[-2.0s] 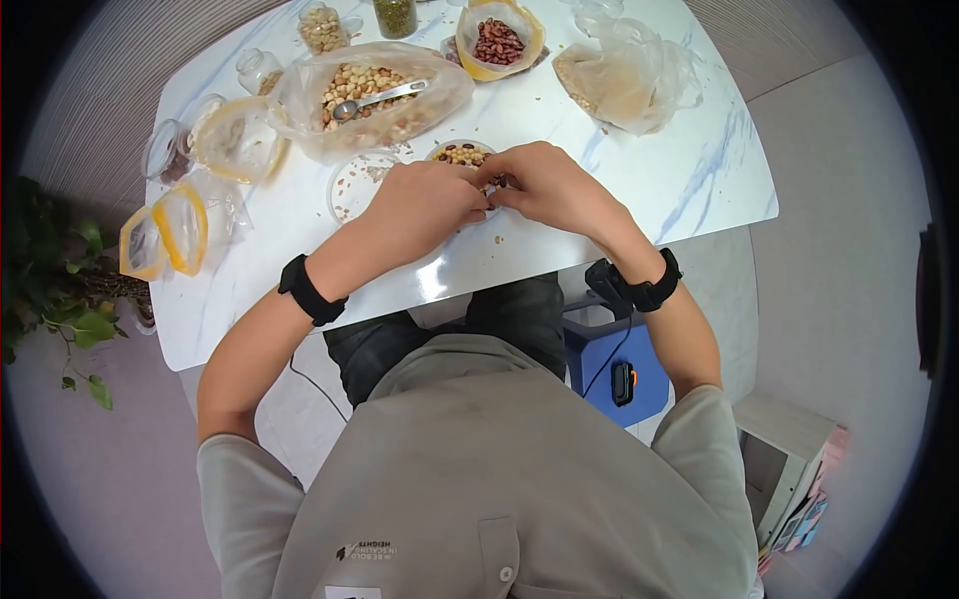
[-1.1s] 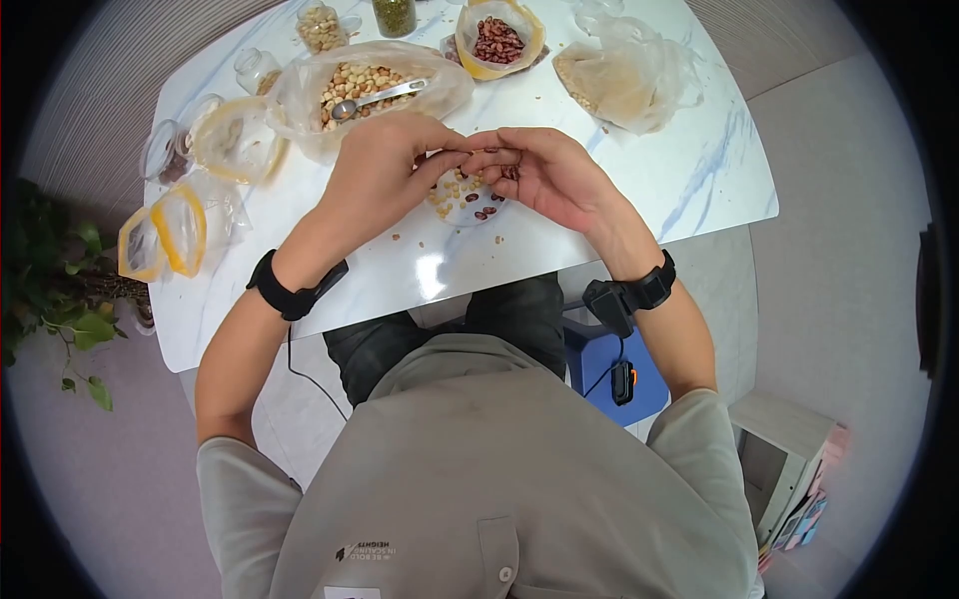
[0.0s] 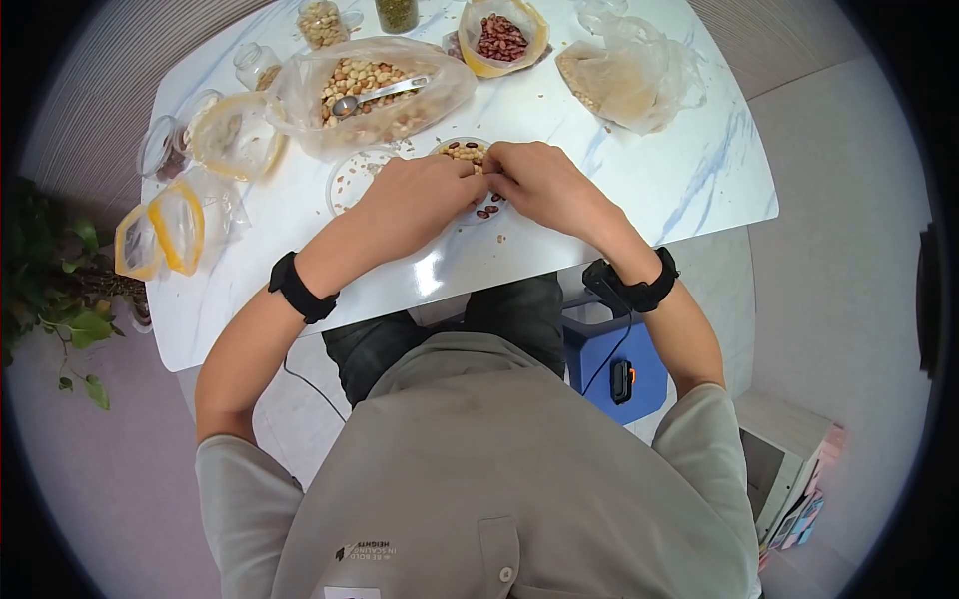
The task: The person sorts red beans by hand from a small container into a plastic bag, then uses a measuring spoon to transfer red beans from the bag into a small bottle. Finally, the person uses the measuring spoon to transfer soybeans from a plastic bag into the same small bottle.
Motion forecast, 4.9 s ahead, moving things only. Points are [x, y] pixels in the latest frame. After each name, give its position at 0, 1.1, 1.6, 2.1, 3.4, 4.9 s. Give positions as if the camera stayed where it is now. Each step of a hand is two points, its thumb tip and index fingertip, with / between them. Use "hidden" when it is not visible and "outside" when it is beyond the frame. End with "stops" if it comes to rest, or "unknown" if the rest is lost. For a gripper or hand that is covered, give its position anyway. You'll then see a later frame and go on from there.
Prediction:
left hand: [464, 203]/[468, 201] [463, 212]/[462, 206] [456, 206]/[456, 204] [475, 165]/[482, 152] [423, 173]/[426, 168] [459, 180]/[464, 174]
right hand: [491, 177]/[495, 174] [484, 206]/[485, 200] [476, 208]/[473, 198] [488, 127]/[459, 154] [484, 162]/[473, 153] [487, 159]/[485, 156]

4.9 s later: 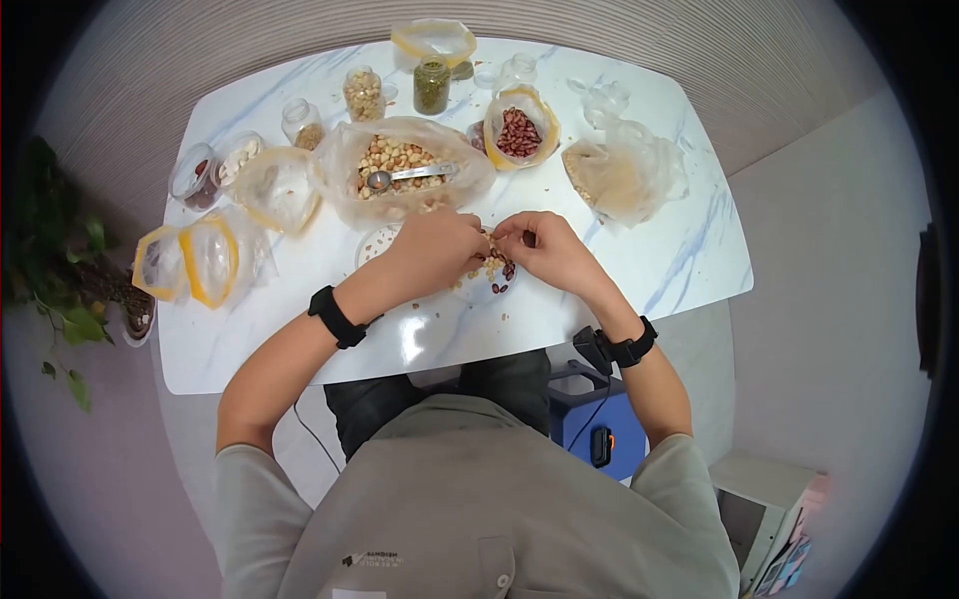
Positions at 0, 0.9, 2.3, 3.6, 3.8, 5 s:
left hand: [475, 263]/[478, 257] [488, 226]/[486, 215] [504, 241]/[506, 235] [466, 234]/[470, 231] [466, 232]/[467, 230] [482, 275]/[485, 269]
right hand: [500, 246]/[497, 242] [519, 215]/[502, 216] [521, 218]/[492, 223] [507, 251]/[503, 246] [507, 246]/[503, 238] [518, 258]/[520, 256]

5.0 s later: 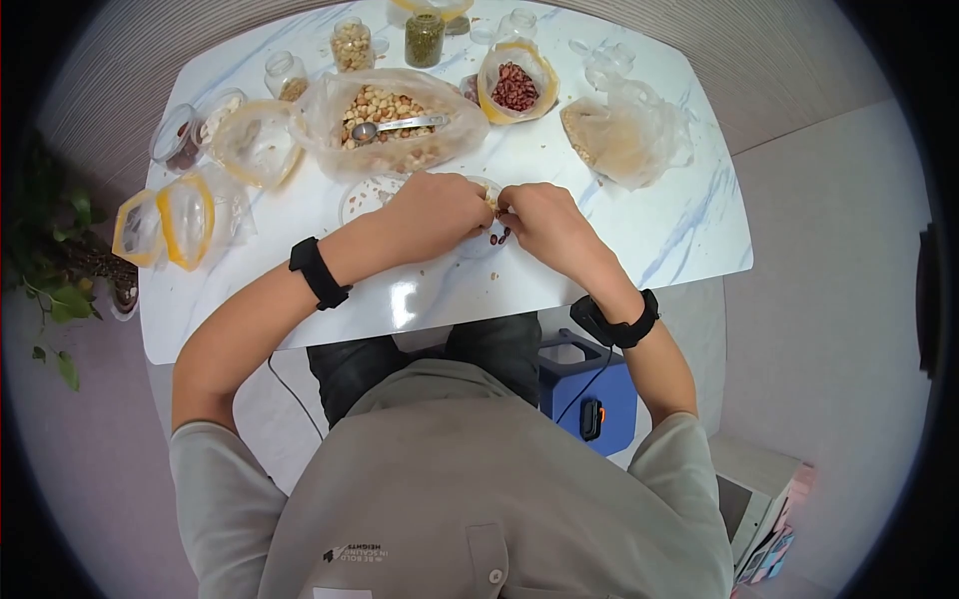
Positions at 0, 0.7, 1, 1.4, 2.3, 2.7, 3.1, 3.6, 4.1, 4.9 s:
handful of red beans: hidden [525, 211] [523, 209] [524, 210] [529, 213] [549, 93] hidden hidden hidden hidden
left hand: [472, 232]/[475, 226] [474, 208]/[474, 199] [504, 202]/[505, 193] [491, 217]/[492, 210] [522, 199]/[530, 189] [490, 215]/[490, 211] [471, 262]/[466, 249] [461, 261]/[462, 254] [453, 258]/[453, 250] [450, 265]/[451, 254]
right hand: [511, 215]/[513, 214] [522, 176]/[503, 193] [526, 171]/[506, 186] [517, 217]/[514, 209] [542, 174]/[526, 176] [562, 73]/[543, 69] [531, 188]/[515, 176] [511, 251]/[496, 243] [513, 251]/[506, 245] [503, 275]/[502, 262]

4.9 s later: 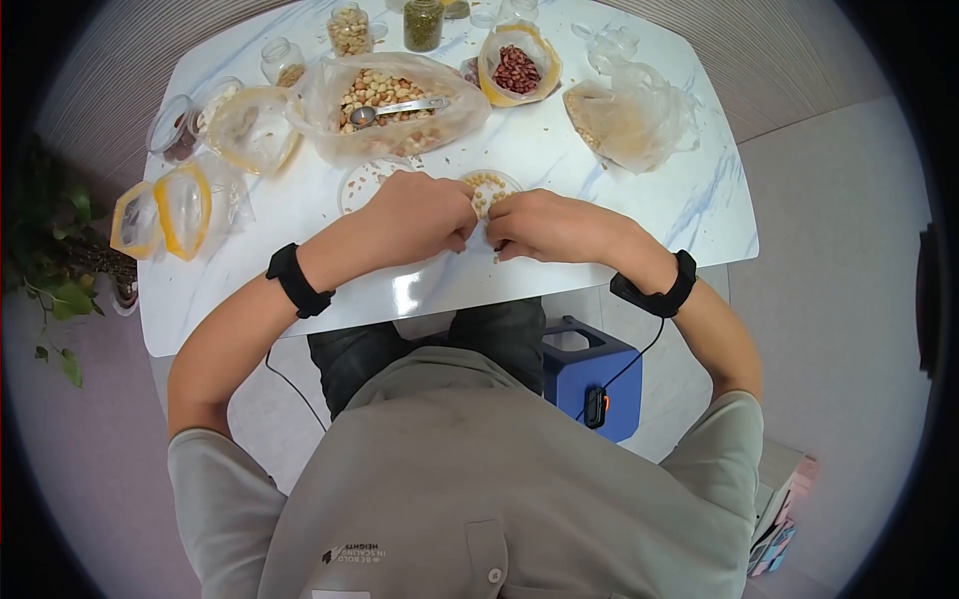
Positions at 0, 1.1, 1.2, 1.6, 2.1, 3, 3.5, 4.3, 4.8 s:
left hand: [451, 249]/[452, 237] [483, 226]/[486, 222] [483, 221]/[482, 220] [506, 197]/[506, 190] [462, 173]/[469, 159] [329, 111]/[348, 104] [347, 111]/[363, 108] [357, 116]/[367, 115] [373, 133]/[383, 135]
right hand: [505, 259]/[504, 246] [524, 190]/[519, 186] [530, 186]/[521, 182] [563, 169]/[534, 174] [578, 55]/[530, 62] [479, 294]/[477, 283] [471, 292]/[472, 280] [445, 43]/[461, 48] [439, 1]/outside

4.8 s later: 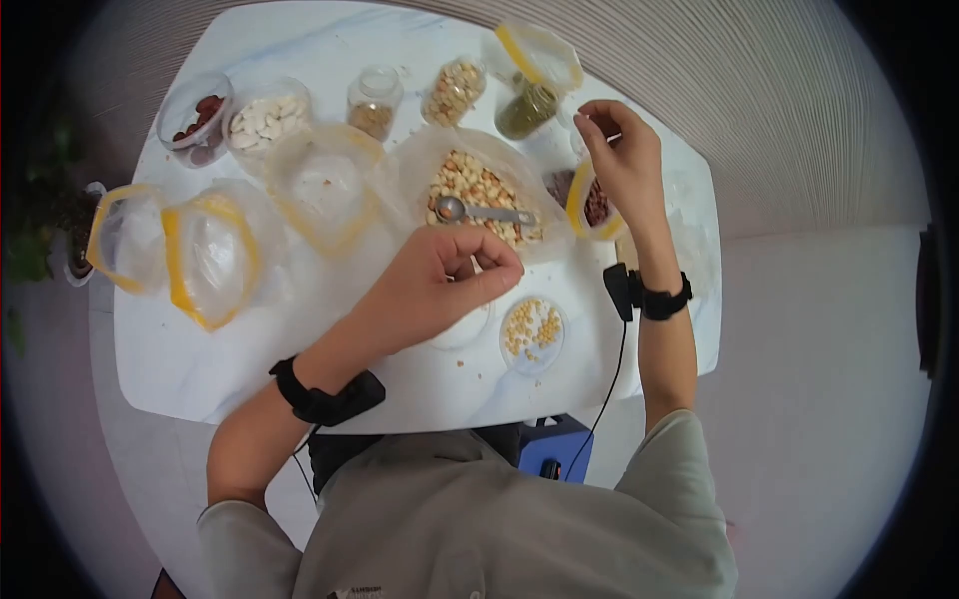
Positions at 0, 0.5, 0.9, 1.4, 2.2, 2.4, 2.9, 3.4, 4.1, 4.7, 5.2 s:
clear shallow round dish: [532, 334] [532, 334] [535, 342] [674, 349] [700, 289] [706, 294] [739, 368] [604, 336] [622, 339] [663, 343] [673, 327]
clear shallow round dish: [454, 319] [454, 319] [454, 319] [454, 319] [454, 319] [454, 319] [454, 319] [454, 319] [504, 317] [560, 293] [524, 305]
left hand: [508, 277]/[510, 277] [507, 397]/[522, 382] [522, 385]/[526, 373] [579, 376]/[582, 364] [542, 440]/[546, 419] [538, 446]/[542, 424] [513, 440]/[522, 416] [500, 422]/[506, 395] [497, 369]/[500, 361] [536, 336]/[552, 329] [517, 350]/[515, 326]
right hand: [580, 118]/[582, 114] [564, 364]/[575, 337] [550, 397]/[560, 390] [670, 392]/[679, 389] [699, 301]/[699, 294] [706, 307]/[704, 300] [708, 395]/[711, 390] [564, 366]/[576, 353] [566, 353]/[572, 348] [586, 343]/[596, 332] [590, 341]/[605, 320]

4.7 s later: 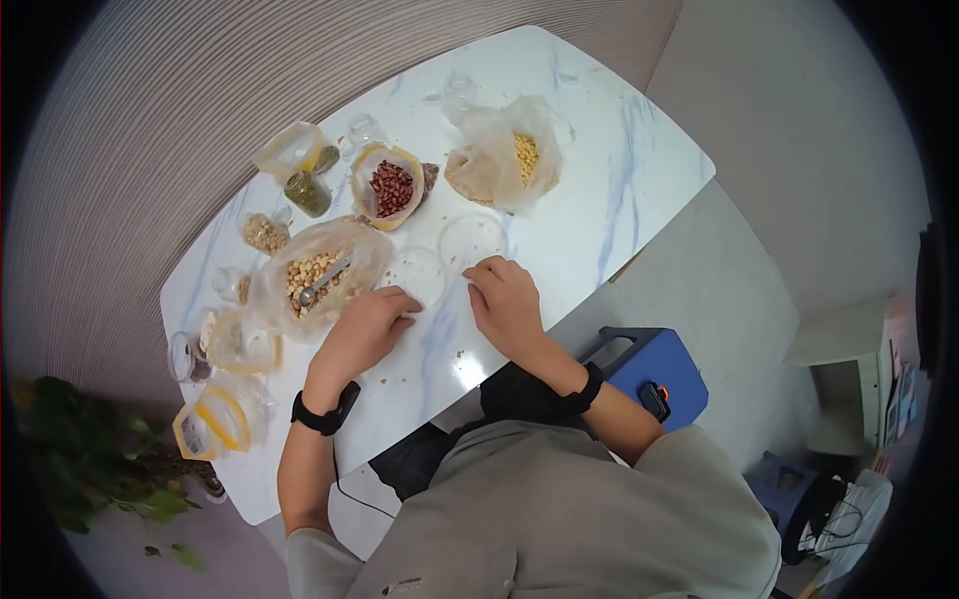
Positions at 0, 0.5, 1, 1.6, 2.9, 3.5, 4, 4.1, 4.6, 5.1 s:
clear shallow round dish: [474, 246] [421, 242] [399, 252] [387, 259] stops
clear shallow round dish: [414, 277] [396, 308] hidden hidden hidden hidden hidden hidden [343, 357] [343, 357]
metal measuring spoon: [325, 279] [325, 279] [325, 279] [325, 279] [325, 280] [325, 219] [337, 125] [343, 92] [350, 105] [347, 139]
small clear empty bottle: [364, 133] [364, 133] [364, 133] [364, 133] [364, 133] [364, 133] [364, 133] [364, 133] [362, 142] [345, 208]
left hand: [406, 326]/[415, 310] [407, 344]/[396, 329] [398, 341]/[398, 340] [395, 347]/[389, 339] [355, 332]/[344, 322] [358, 330]/[347, 306] [358, 336]/[350, 310] [358, 335]/[349, 309] [353, 333]/[341, 309] [334, 301]/[321, 286]
right hand: [474, 290]/[468, 276] [473, 286]/[464, 261] [465, 293]/[454, 265] [463, 294]/[452, 273] [345, 268]/[340, 255] [328, 234]/[319, 227] [350, 157]/[350, 153] [355, 121]/[361, 127] [349, 139]/[376, 119] [338, 198]/[363, 165]

